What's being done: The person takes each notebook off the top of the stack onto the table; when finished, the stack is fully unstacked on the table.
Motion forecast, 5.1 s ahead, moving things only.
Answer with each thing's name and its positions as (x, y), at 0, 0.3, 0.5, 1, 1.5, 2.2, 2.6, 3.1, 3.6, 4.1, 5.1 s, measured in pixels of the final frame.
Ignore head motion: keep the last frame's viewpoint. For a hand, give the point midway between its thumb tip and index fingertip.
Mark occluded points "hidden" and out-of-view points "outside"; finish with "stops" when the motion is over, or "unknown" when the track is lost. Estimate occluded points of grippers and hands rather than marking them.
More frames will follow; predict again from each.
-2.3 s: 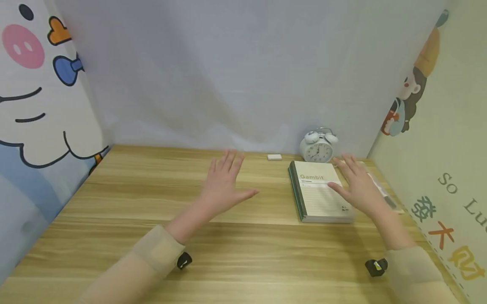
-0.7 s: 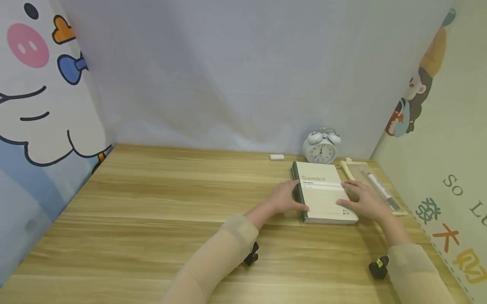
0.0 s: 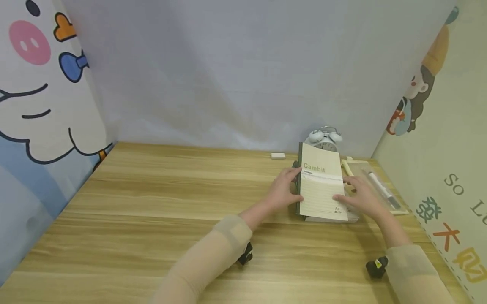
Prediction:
cream Gambit notebook: (321, 182) (310, 174) (299, 173) (283, 178) (276, 186) (272, 191) stops
left hand: (296, 180) (283, 171) (273, 169) (258, 172) (252, 183) (249, 188) (258, 184) (280, 184) (298, 187) stops
right hand: (330, 185) (322, 176) (314, 172) (294, 178) (286, 188) (283, 197) (292, 187) (319, 183) (328, 186) stops

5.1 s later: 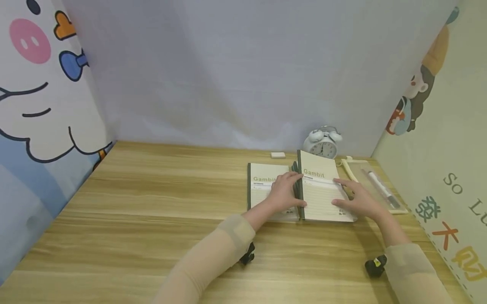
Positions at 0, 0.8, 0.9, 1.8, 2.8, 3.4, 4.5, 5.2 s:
cream Gambit notebook: (323, 186) (300, 171) (296, 169) (250, 170) (221, 185) stops
left hand: (298, 186) (277, 165) (273, 163) (229, 165) (204, 180) (204, 183) (238, 171) (280, 176)
right hand: (325, 187) (309, 174) (306, 173) (266, 176) (237, 185) (236, 189) (273, 173) (326, 174)

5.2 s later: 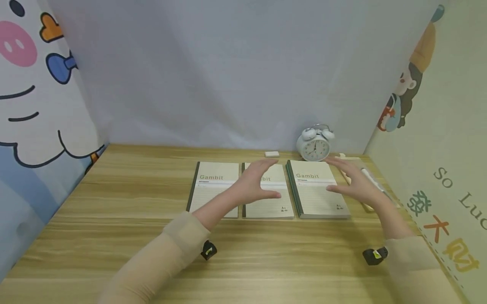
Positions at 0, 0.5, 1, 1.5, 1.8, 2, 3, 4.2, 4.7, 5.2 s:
cream Gambit notebook: (317, 187) (317, 187) (317, 187) (318, 187) (318, 186) (317, 187) (313, 184) (283, 155) (253, 146) (225, 140)
left hand: (274, 175) (290, 186) (294, 189) unknown
right hand: (319, 172) (329, 181) (326, 187) (325, 188) (324, 187) (324, 188) (319, 187) (295, 161) (271, 152) (246, 150)

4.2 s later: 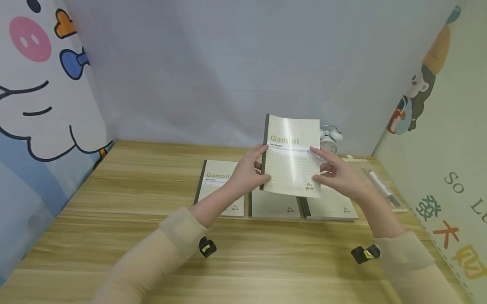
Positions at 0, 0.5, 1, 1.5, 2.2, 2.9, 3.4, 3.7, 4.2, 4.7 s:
cream Gambit notebook: (291, 155) (262, 146) (234, 139) (205, 143) (179, 163) (171, 181) stops
left hand: (263, 160) (237, 152) (210, 146) (184, 148) (164, 161) (158, 178) (156, 181) (156, 173) (174, 158) (202, 152)
right hand: (303, 162) (279, 153) (254, 150) (228, 150) (200, 174) (190, 187) (189, 188) (190, 188) (218, 174) (257, 170)

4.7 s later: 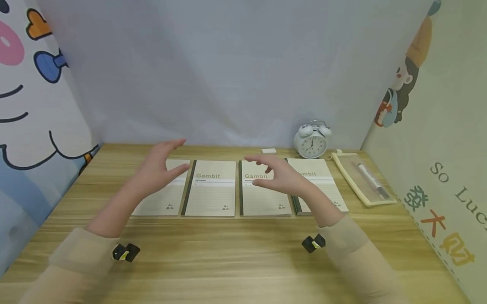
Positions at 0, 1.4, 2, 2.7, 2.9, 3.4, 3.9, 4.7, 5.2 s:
cream Gambit notebook: (316, 185) (316, 185) (316, 185) (315, 184) (315, 184) (317, 180) (315, 178) (305, 164) (292, 158)
left hand: (188, 153) (281, 171) (290, 181) (290, 183) (291, 182) (294, 180) (295, 178) (283, 164) (266, 157)
right hand: (245, 169) (320, 167) (319, 174) (315, 178) (316, 177) (321, 173) (318, 170) (314, 157) (303, 151)

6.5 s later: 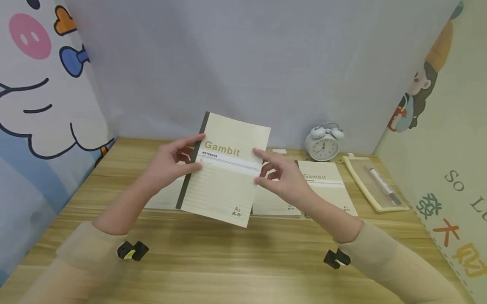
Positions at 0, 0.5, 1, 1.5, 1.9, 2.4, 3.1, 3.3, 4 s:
cream Gambit notebook: (225, 168) (196, 195) (175, 225) (157, 240) (146, 249) (141, 256) stops
left hand: (204, 151) (177, 171) (163, 197) (149, 212) (140, 222) (137, 226) (137, 229) (140, 223) (175, 185)
right hand: (250, 165) (221, 189) (201, 213) (184, 226) (176, 235) (172, 236) (172, 235) (174, 234) (218, 204)

